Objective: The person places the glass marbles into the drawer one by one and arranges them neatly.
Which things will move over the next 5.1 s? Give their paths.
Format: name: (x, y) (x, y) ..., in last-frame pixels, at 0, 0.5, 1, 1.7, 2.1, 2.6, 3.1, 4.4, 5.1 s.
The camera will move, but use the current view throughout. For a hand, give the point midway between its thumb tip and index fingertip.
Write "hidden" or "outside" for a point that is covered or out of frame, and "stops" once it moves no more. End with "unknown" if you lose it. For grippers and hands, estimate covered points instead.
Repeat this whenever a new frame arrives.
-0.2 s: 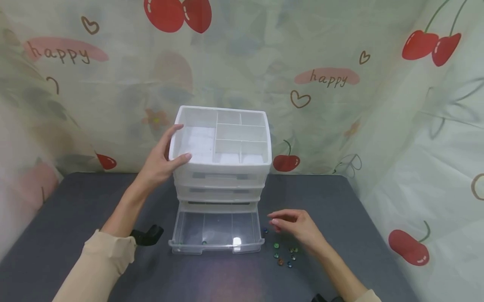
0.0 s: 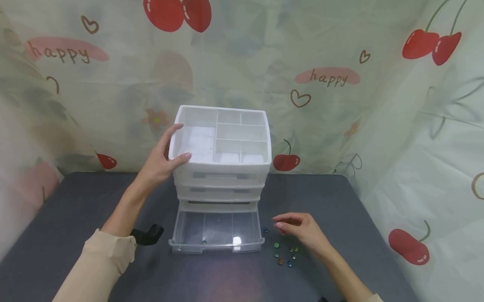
green glass marble: (296, 250) (296, 250) (296, 250) (296, 248) (294, 247) (295, 239) (288, 233) (257, 220) (233, 219)
right hand: (274, 219) (287, 228) (294, 237) (291, 244) (291, 242) (292, 235) (285, 229) (256, 218) (234, 218)

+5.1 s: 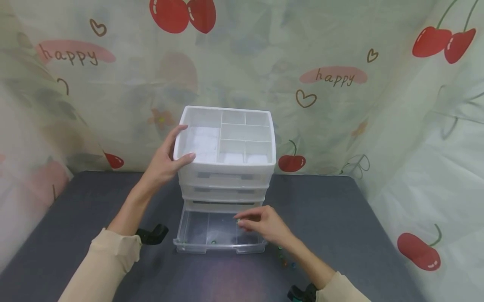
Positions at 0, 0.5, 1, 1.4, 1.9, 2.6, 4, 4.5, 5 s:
green glass marble: (237, 220) (226, 217) (215, 216) (208, 217) (206, 222) (206, 222) hidden (202, 242) (202, 242)
right hand: (238, 219) (228, 216) (217, 215) (210, 216) (208, 220) (208, 219) (229, 213) (248, 214) (264, 219)

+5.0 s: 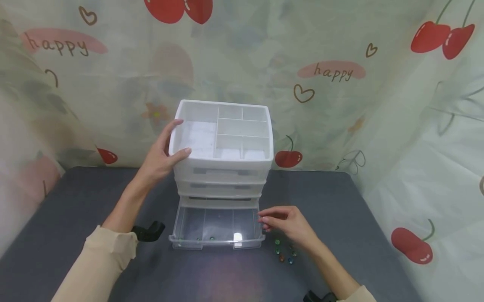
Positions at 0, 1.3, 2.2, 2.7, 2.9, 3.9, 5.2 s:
dark green glass marble: hidden (292, 247) (291, 246) (290, 241) (291, 237) (278, 225) (242, 210)
right hand: (261, 215) (289, 232) (288, 239) (288, 237) (289, 234) (276, 224) (242, 210)

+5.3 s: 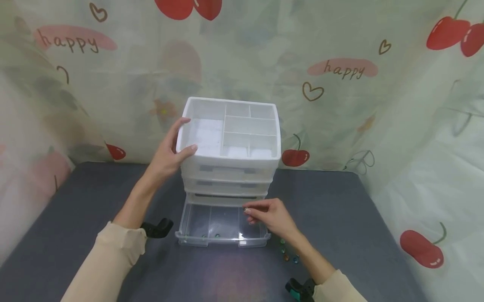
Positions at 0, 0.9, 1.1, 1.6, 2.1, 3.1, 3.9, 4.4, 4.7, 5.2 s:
dark green glass marble: (245, 209) (221, 207) (218, 209) (213, 212) (214, 213) (214, 235) stops
right hand: (245, 207) (223, 206) (220, 208) (215, 209) (215, 212) (216, 210) (229, 202) (244, 203) (256, 204) (268, 208)

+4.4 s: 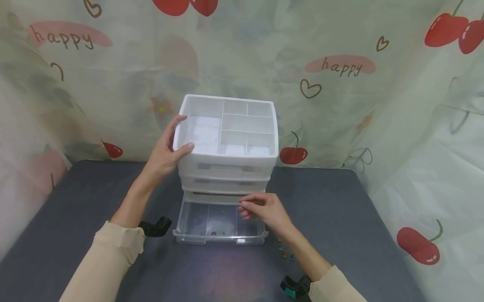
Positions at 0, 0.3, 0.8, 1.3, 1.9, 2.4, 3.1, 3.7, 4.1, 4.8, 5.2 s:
blue glass marble: hidden hidden (271, 223) (271, 223) (271, 223) (269, 222) (270, 221) (271, 217) (269, 212) (258, 206) (245, 205)
right hand: (241, 201) (253, 202) (265, 205) (270, 210) (272, 216) (269, 219) (269, 219) (269, 216) (269, 210) (258, 206) (246, 204)

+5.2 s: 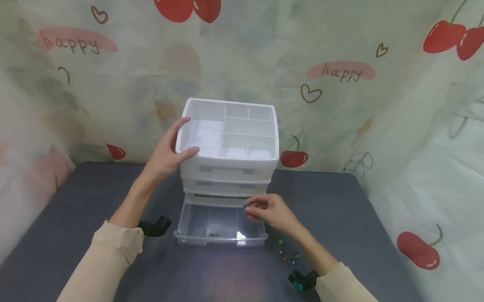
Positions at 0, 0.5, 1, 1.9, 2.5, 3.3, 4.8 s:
blue glass marble: (245, 207) (231, 204) (224, 204) (222, 210) (210, 231) stops
right hand: (246, 207) (232, 204) (225, 203) (224, 209) (223, 207) (236, 201) (278, 219)

